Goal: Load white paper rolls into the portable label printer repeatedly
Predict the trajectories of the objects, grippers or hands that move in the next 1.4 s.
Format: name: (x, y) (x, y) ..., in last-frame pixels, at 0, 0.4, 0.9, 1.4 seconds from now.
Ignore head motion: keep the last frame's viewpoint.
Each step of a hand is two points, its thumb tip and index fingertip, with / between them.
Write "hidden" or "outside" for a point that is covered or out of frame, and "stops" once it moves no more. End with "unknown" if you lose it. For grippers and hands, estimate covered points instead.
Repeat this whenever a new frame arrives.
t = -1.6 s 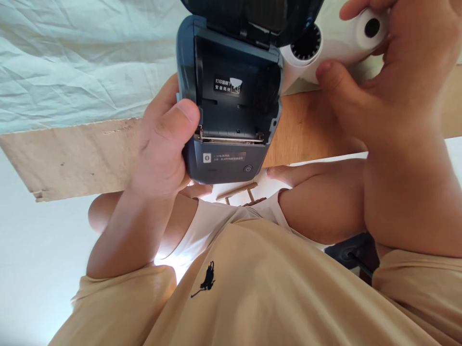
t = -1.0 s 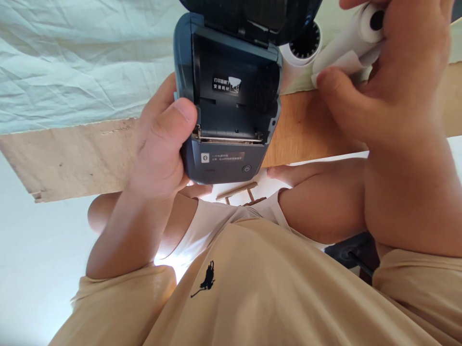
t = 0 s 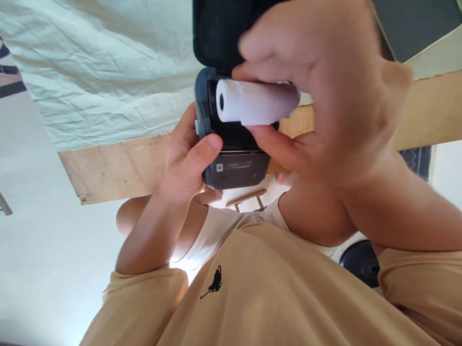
dark portable label printer: (235, 130) (232, 119) (237, 117) (239, 126)
white paper roll with narrow core: (256, 102) (237, 128) (241, 134) (243, 164)
left hand: (238, 129)/(226, 115) (235, 142)/(223, 120) (239, 156)/(213, 73) (242, 159)/(209, 71)
right hand: (243, 107)/(230, 98) (261, 129)/(249, 140) (282, 101)/(270, 95) unknown

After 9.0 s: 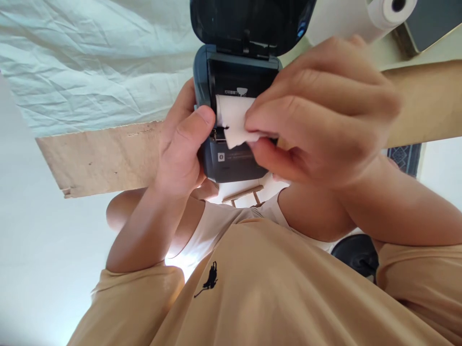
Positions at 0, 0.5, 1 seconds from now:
dark portable label printer: hidden (243, 102) (243, 93)
white paper roll with wide black core: (237, 115) (255, 115) hidden

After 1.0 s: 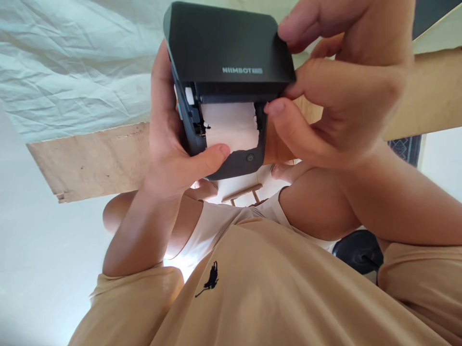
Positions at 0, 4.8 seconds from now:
right hand: (276, 90)/(271, 115) (230, 121)/(271, 117)

